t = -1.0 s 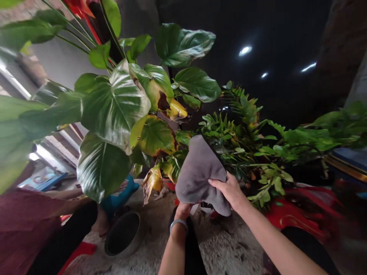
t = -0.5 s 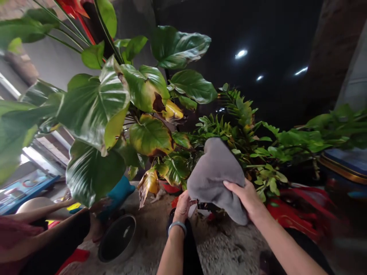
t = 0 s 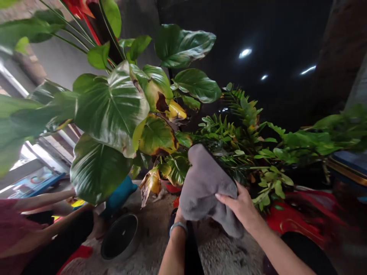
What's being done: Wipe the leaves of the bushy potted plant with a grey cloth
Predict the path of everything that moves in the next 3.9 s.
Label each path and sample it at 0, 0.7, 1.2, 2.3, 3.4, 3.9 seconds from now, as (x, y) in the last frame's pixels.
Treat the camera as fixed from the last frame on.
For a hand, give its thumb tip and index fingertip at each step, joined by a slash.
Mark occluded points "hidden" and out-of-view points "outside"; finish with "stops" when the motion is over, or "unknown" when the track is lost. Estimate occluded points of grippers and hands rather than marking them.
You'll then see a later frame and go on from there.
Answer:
grey cloth: (208, 188) (219, 200) (246, 170) (248, 155) (288, 207) (266, 171)
right hand: (216, 196)/(217, 187) (225, 202)/(226, 197) (246, 179)/(246, 178) (241, 166)/(241, 162) (276, 215)/(277, 213) (264, 182)/(265, 178)

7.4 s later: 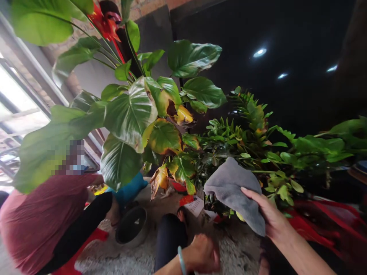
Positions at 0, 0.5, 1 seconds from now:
grey cloth: (235, 191) (206, 169) (209, 191)
right hand: (236, 190)/(238, 188) (207, 172)/(207, 169) (211, 191)/(212, 186)

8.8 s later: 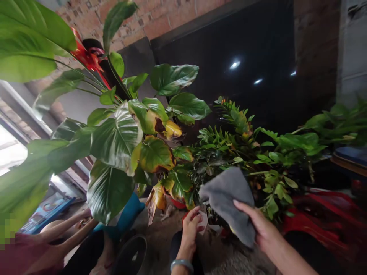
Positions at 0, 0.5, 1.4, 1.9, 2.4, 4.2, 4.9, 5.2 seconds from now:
grey cloth: (230, 200) (231, 184) (253, 175) (238, 207) (223, 212) (196, 184) (210, 200) (216, 213)
left hand: (201, 212)/(198, 208) (188, 210)/(189, 202) (188, 208)/(189, 203) (186, 207)/(184, 205) (196, 209)/(197, 203) unknown
right hand: (234, 202)/(233, 203) (232, 193)/(233, 192) (249, 182)/(250, 179) (241, 205)/(240, 203) (225, 209)/(227, 201) (200, 188)/(201, 179) (212, 202)/(210, 193) (220, 209)/(217, 195)

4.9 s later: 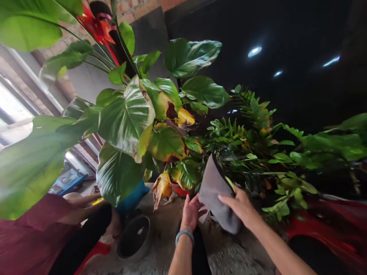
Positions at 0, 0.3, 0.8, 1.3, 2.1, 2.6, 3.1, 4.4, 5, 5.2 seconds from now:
grey cloth: (218, 195) (225, 209) (240, 220) (259, 221) (270, 160) (272, 177) (289, 238) (268, 188) (268, 170) (248, 194)
left hand: (189, 192)/(200, 194) (191, 193)/(201, 195) (190, 192)/(199, 195) (191, 193)/(199, 194) (195, 193)/(200, 194) (194, 194)/(200, 194) (194, 194)/(200, 193) (200, 194)/(201, 192) (204, 196)/(202, 194) (202, 196)/(203, 197)
right hand: (220, 197)/(218, 187) (230, 206)/(226, 191) (248, 217)/(243, 208) (261, 208)/(259, 208) (261, 171)/(263, 166) (270, 185)/(270, 182) (298, 245)/(287, 236) (266, 191)/(266, 187) (261, 179)/(262, 173) (246, 196)/(247, 193)

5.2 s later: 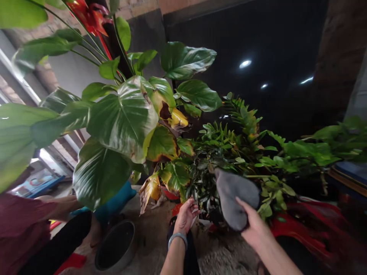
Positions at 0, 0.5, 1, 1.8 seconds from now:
grey cloth: (236, 196) (246, 176) (272, 166) (220, 228)
right hand: (234, 198)/(235, 195) (238, 186)/(240, 182) (249, 178)/(254, 172) (221, 225)/(222, 223)

